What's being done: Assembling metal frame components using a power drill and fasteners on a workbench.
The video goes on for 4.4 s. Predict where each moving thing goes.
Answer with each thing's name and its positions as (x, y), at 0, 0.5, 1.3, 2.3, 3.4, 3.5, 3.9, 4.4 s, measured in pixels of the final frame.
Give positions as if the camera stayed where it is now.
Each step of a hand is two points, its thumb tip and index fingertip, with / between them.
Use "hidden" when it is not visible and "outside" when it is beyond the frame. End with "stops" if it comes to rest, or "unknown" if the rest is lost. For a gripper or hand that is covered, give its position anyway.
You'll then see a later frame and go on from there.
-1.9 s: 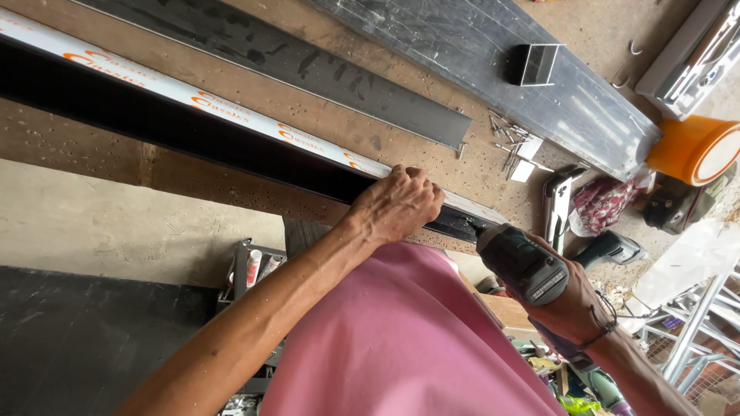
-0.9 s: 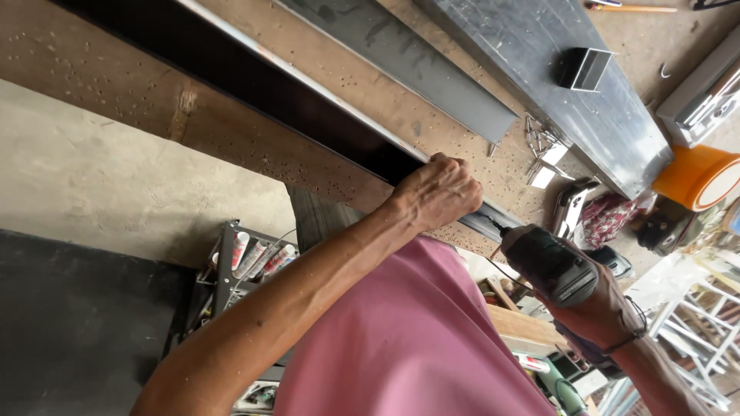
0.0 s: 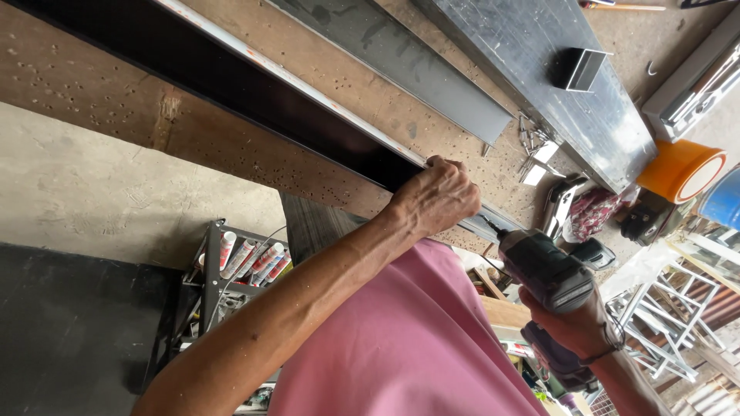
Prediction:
black metal channel with white printed film: (260, 102) (257, 92) (405, 134) (435, 165) (343, 126) stops
cordless drill with battery pack: (550, 287) (549, 285) (578, 330) (564, 236) (583, 254) stops
small silver rivet: (486, 149) (486, 149) (486, 149) (486, 149) (511, 160) (553, 190) (635, 198) (694, 113)
left hand: (456, 178)/(443, 202) (456, 178)/(441, 201) (516, 219)/(525, 218) (514, 236)/(518, 232) (510, 165)/(506, 156) (553, 196)/(546, 186) (615, 201)/(611, 194) (706, 119)/(707, 103)
right hand: (525, 293)/(535, 276) (527, 292)/(535, 267) (558, 329)/(575, 313) (550, 225)/(592, 212) (604, 253)/(634, 239) (615, 242)/(636, 222) (652, 210)/(664, 198) (685, 122)/(688, 101)

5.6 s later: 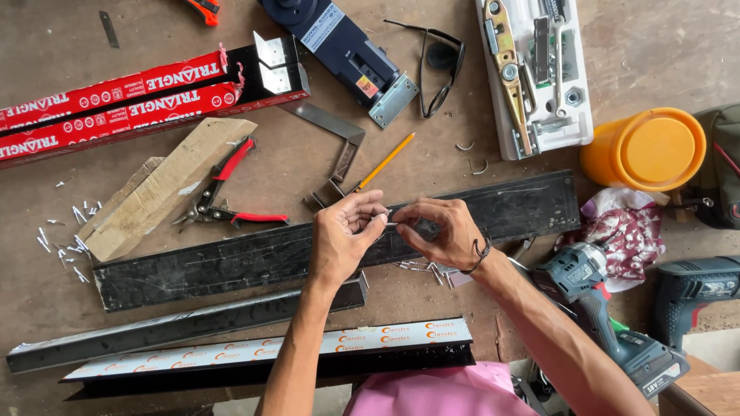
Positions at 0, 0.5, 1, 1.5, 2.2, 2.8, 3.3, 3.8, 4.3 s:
small silver rivet: (388, 221) (391, 218) (397, 219) (403, 231) (414, 240) (416, 242) (414, 245) (377, 183) outside
left hand: (386, 220)/(382, 194) (387, 219)/(381, 192) (383, 220)/(376, 195) (399, 237)/(396, 224) (405, 243)/(406, 239) (405, 248)/(410, 243) (403, 251)/(403, 246) (372, 184)/(371, 177) outside
right hand: (397, 226)/(393, 222) (400, 223)/(396, 222) (403, 218)/(402, 219) (408, 227)/(410, 232) (416, 233)/(419, 238) (419, 239)/(419, 238) (420, 241)/(420, 241) (438, 203)/(438, 191) (445, 185)/(443, 178)

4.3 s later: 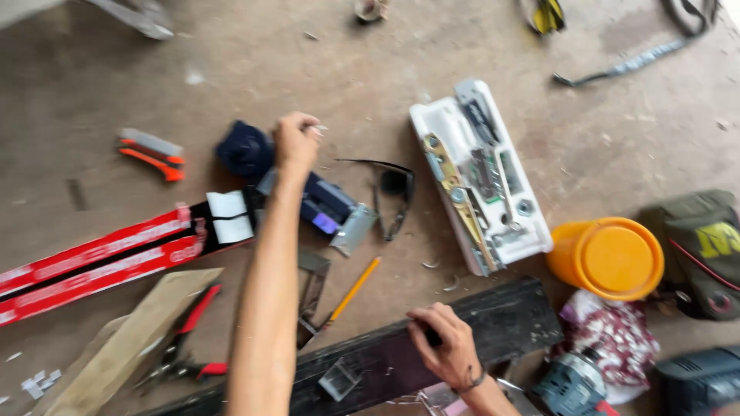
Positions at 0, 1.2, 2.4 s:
left hand: (311, 131)/(318, 124) outside outside
right hand: (412, 323)/(408, 316) outside outside

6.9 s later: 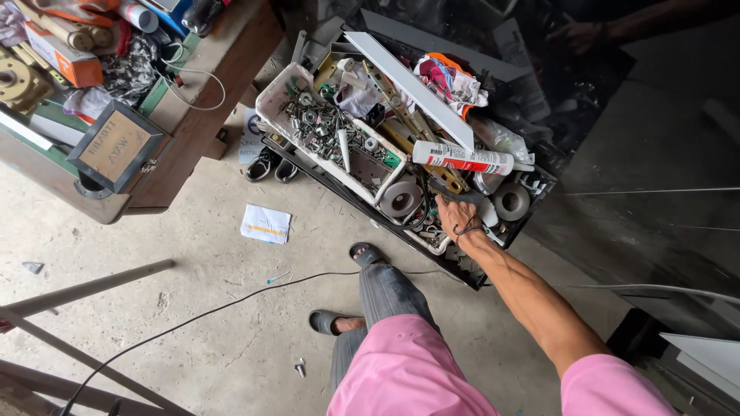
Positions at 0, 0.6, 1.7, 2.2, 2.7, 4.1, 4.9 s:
small grey square plate with hole: hidden (369, 303) (299, 409) (297, 397) (307, 406) (301, 363) (331, 322)
small white metal plate: hidden hidden hidden hidden hidden (392, 116) (509, 265)
white foam tray of bolts: (330, 133) (330, 133) (330, 133) (329, 129) (340, 118) (336, 135) (336, 135)
left hand: (259, 394)/(251, 385) (360, 305)/(358, 294) (287, 413)/(294, 411) (288, 401)/(294, 399) (299, 411)/(305, 407) (303, 360)/(301, 359) (328, 320)/(333, 316)
right hand: (446, 213)/(441, 200) (368, 303)/(380, 298) (335, 185)/(329, 125) (311, 170)/(316, 168) (325, 157)/(336, 156) (404, 109)/(398, 99) (528, 263)/(525, 256)

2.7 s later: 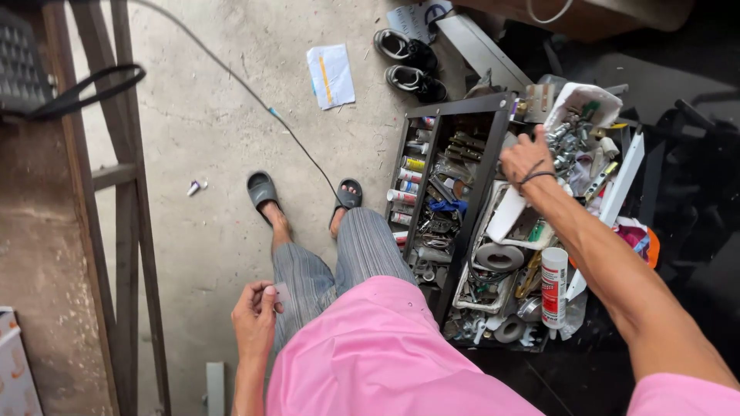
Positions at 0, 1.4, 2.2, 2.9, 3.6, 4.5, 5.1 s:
small grey square plate with hole: (280, 294) (326, 267) (395, 280) (418, 299) (418, 298) (393, 287) (414, 292)
small white metal plate: hidden (607, 235) (464, 355) (483, 321) (474, 288) stops
left hand: (270, 289)/(275, 290) (332, 268)/(328, 263) (397, 277)/(398, 276) (419, 301)/(423, 293) (417, 302)/(423, 293) (392, 292)/(397, 280) (417, 294)/(420, 287)
right hand: (512, 165)/(515, 174) (625, 248)/(627, 235) (477, 370)/(477, 362) (498, 333)/(497, 322) (496, 317)/(506, 313) (560, 289)/(556, 292) (506, 317)/(517, 314)

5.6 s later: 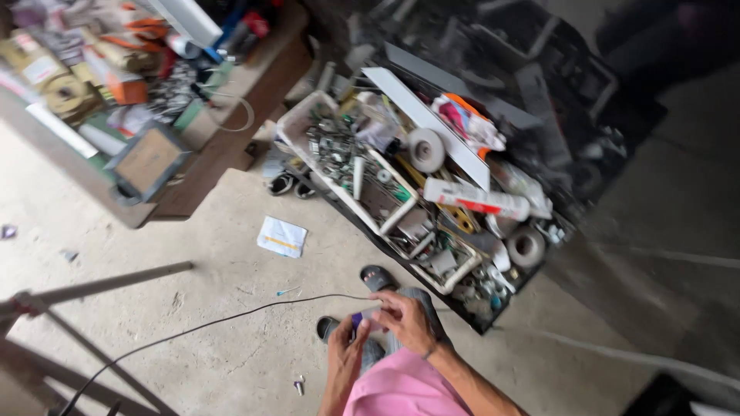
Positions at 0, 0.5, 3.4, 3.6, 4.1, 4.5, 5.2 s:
small grey square plate with hole: (353, 333) hidden hidden (44, 323) (50, 296) (91, 216) (129, 142)
small metal plate with blue end: (367, 318) (324, 343) hidden (36, 302) (44, 266) (80, 209) hidden
flat white metal strip: (61, 129) (61, 129) (86, 140) (52, 138) (50, 196) (90, 215) (162, 226)
left hand: (369, 321)/(373, 331) (324, 343)/(327, 352) unknown
right hand: (374, 313)/(370, 300) (327, 339)/(328, 332) (132, 152)/(136, 148) (109, 150)/(113, 146) (106, 183)/(113, 184) (134, 208)/(137, 206) (204, 229)/(209, 234)

